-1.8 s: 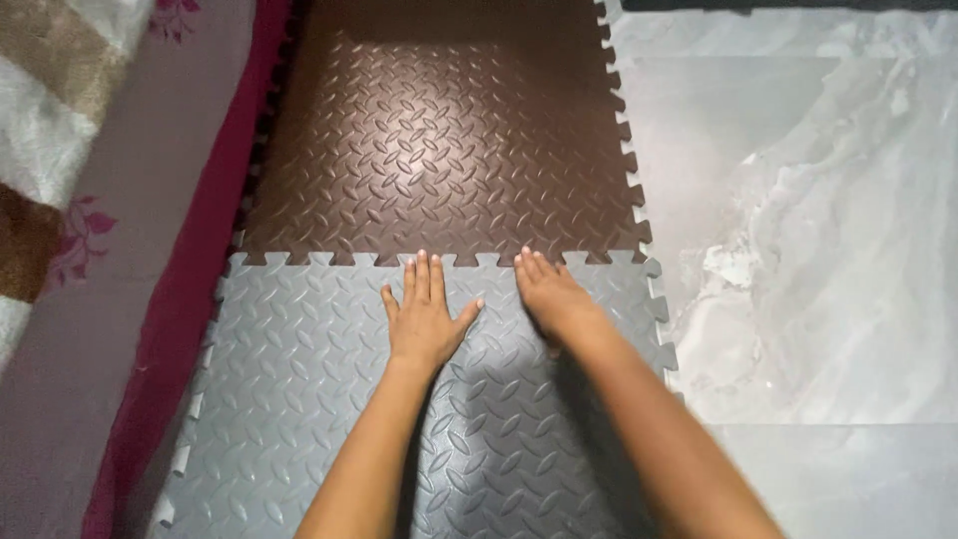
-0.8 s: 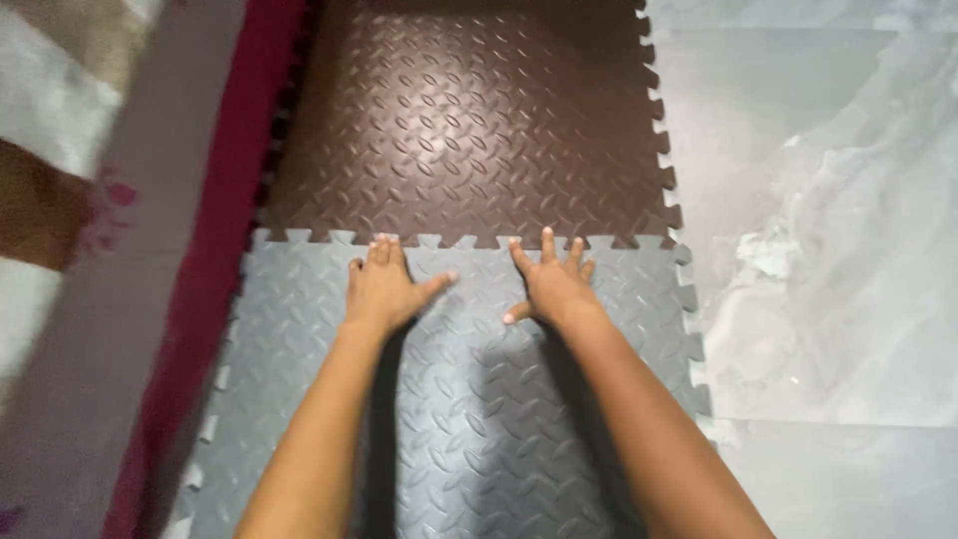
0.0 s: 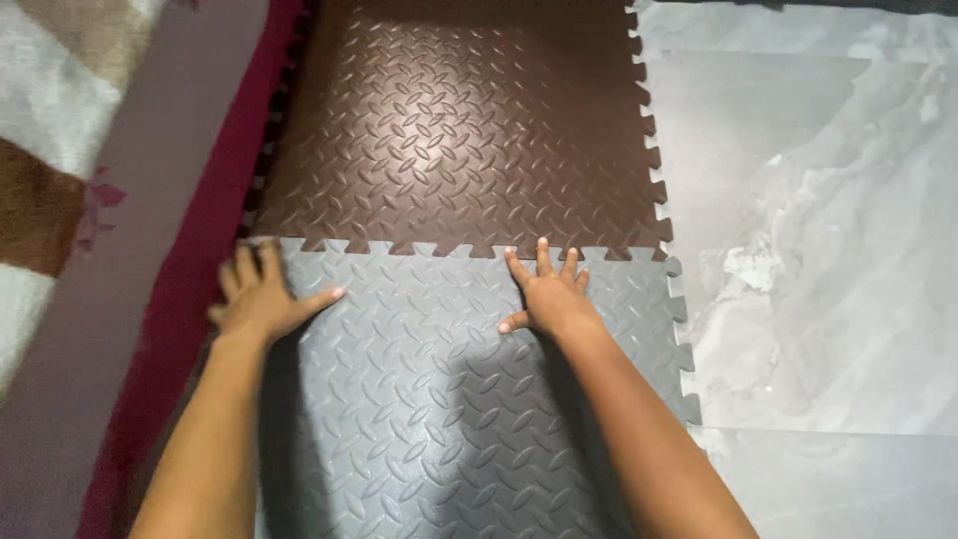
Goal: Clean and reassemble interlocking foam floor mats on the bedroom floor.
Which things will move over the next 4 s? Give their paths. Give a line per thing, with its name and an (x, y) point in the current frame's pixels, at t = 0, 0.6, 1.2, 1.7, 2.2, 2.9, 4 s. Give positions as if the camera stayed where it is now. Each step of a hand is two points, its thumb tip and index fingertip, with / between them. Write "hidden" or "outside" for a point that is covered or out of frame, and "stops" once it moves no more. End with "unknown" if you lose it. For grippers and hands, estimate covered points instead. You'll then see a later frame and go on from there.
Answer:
gray foam mat: (452, 412) (452, 412) (439, 418) (452, 415) (454, 389) (462, 402) (462, 402)
brown foam mat: (458, 108) (458, 108) (467, 104) (484, 116) (486, 104) (464, 131) (464, 131)
left hand: (345, 296)/(277, 240) (455, 344)/(387, 276) (419, 347)/(374, 283) (369, 500)/(298, 436) (370, 489)/(301, 426) outside unknown
right hand: (503, 337)/(510, 249) (500, 322)/(589, 243) (623, 385)/(634, 306) (609, 453)/(668, 395) (609, 444)/(664, 392) (628, 532)/(643, 470) unknown

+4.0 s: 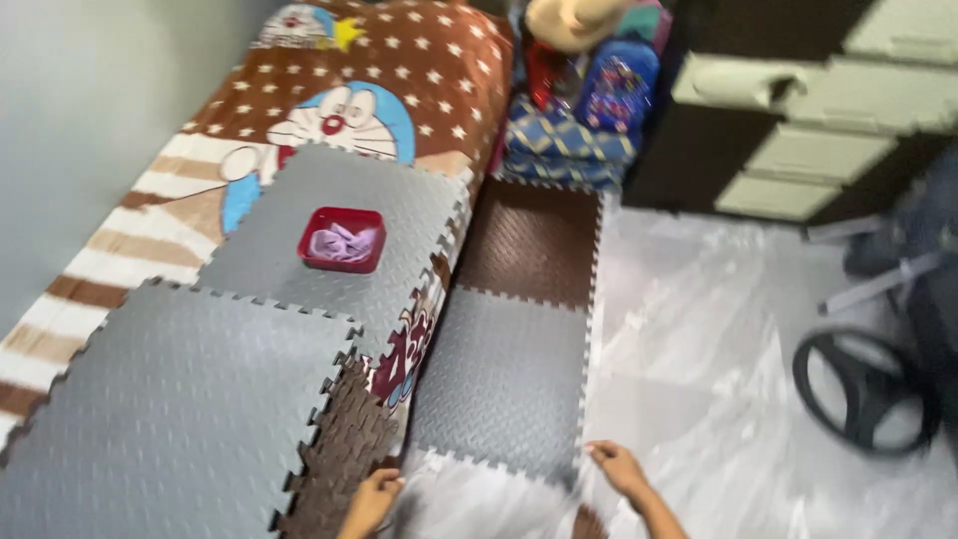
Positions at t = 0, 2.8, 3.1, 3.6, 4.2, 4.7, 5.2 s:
left hand: (402, 477)/(398, 470) (463, 491)/(451, 475) (450, 523)/(441, 511) outside outside (219, 538)/(232, 529) (285, 414)/(280, 411)
right hand: (589, 446)/(588, 445) (555, 486)/(568, 476) (528, 513)/(534, 508) outside outside (407, 484)/(407, 485) (386, 332)/(388, 337)

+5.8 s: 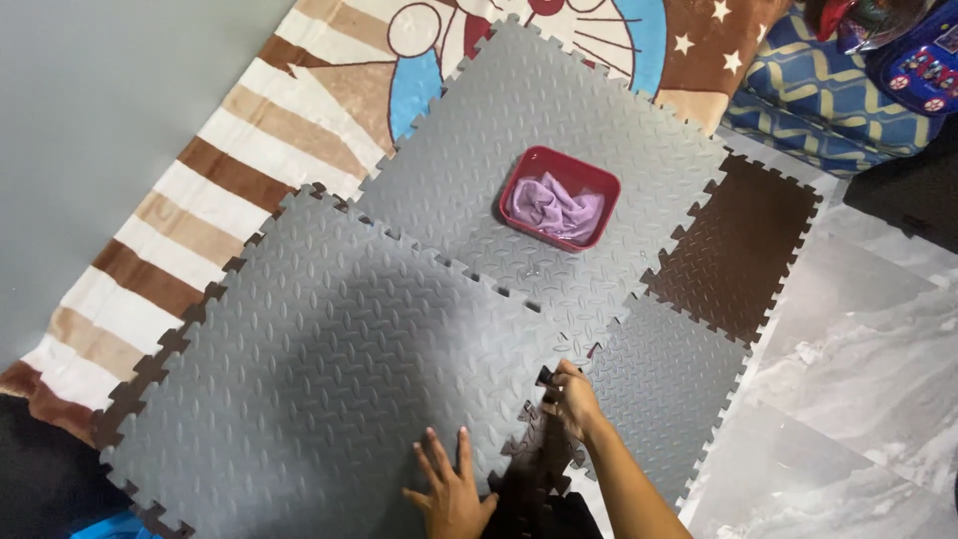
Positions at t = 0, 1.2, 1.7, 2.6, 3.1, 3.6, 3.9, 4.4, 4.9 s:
gray foam mat: (322, 382) (261, 408) (207, 416) (531, 336) stops
brown foam mat: (531, 434) outside outside outside (348, 508) (418, 254) stops
red plastic tub: (558, 198) (558, 198) (558, 198) (558, 198) (558, 198) (558, 198) (558, 198) (574, 199) (589, 196)
left hand: (501, 496)/(457, 428) outside/(292, 524) outside outside outside (422, 401)/(417, 385) (500, 312)/(501, 303) (584, 238)/(590, 225) (601, 224)/(600, 224)
right hand: (553, 379)/(551, 362) (459, 471)/(475, 458) unknown

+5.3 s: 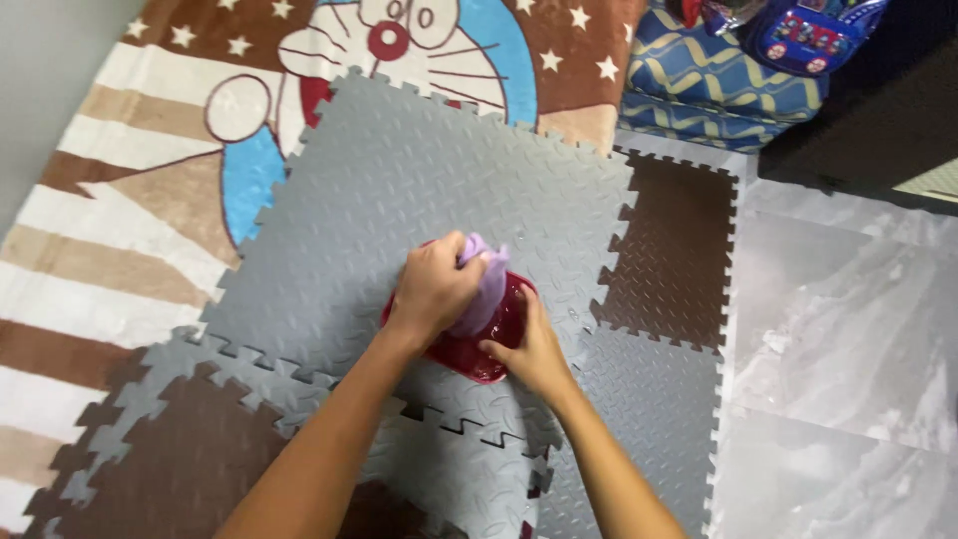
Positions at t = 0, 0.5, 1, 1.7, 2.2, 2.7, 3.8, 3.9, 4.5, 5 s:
red plastic tub: (464, 317) (461, 293) stops
lilac cleaning cloth: (479, 284) (464, 284) (461, 259) (481, 286) (476, 289) (467, 292) (372, 345) (317, 439) outside hidden
left hand: (484, 256)/(462, 260) (418, 267)/(408, 277) (470, 302)/(446, 240) (466, 292)/(484, 257) (456, 281)/(461, 276) (486, 277)/(491, 273) (360, 328)/(383, 316) (314, 413)/(335, 391) outside outside
right hand: (489, 338)/(518, 285) (507, 291)/(513, 265) (492, 243)/(483, 235) (486, 263)/(464, 267) (517, 251)/(489, 271) (471, 267)/(456, 271) (414, 337)/(413, 327) (374, 418)/(377, 405) outside outside

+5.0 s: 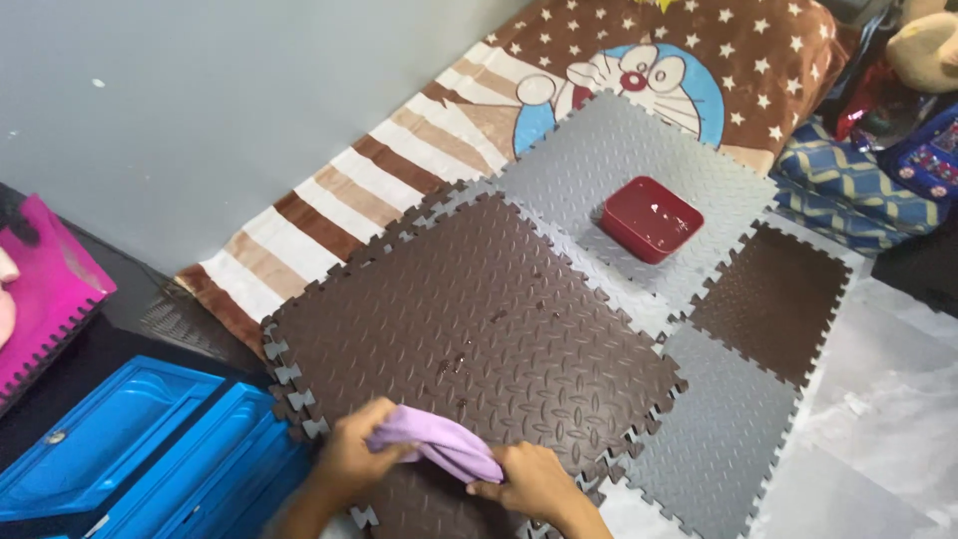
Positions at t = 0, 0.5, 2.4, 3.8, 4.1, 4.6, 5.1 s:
lilac cleaning cloth: (437, 443) (399, 363) hidden (511, 247) (593, 341) (494, 249) (636, 375)
left hand: (412, 449)/(401, 418) (371, 306)/(348, 275) unknown
right hand: (469, 493)/(478, 457) (477, 365)/(497, 346) (488, 416)/(519, 413) (504, 407)/(532, 404) (506, 409)/(536, 407) stops

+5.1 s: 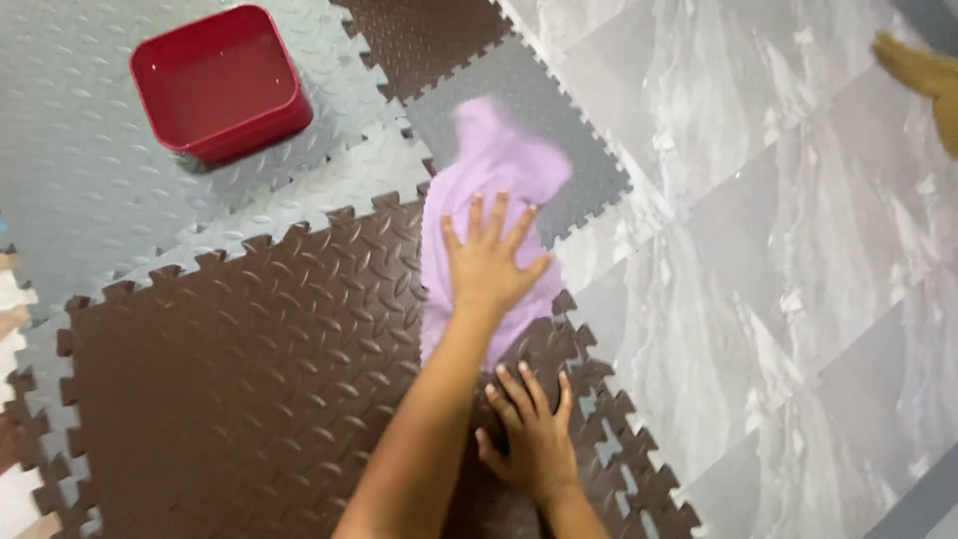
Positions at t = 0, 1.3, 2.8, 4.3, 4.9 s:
brown foam mat: (322, 412) (322, 412) (415, 477) outside outside
lilac cleaning cloth: (486, 232) outside (600, 508) outside outside
left hand: (545, 264)/(526, 213) outside (626, 528)/(631, 476) outside outside
right hand: (483, 442)/(492, 391) outside/(667, 531) (657, 522)/(644, 499) outside outside/(516, 483)

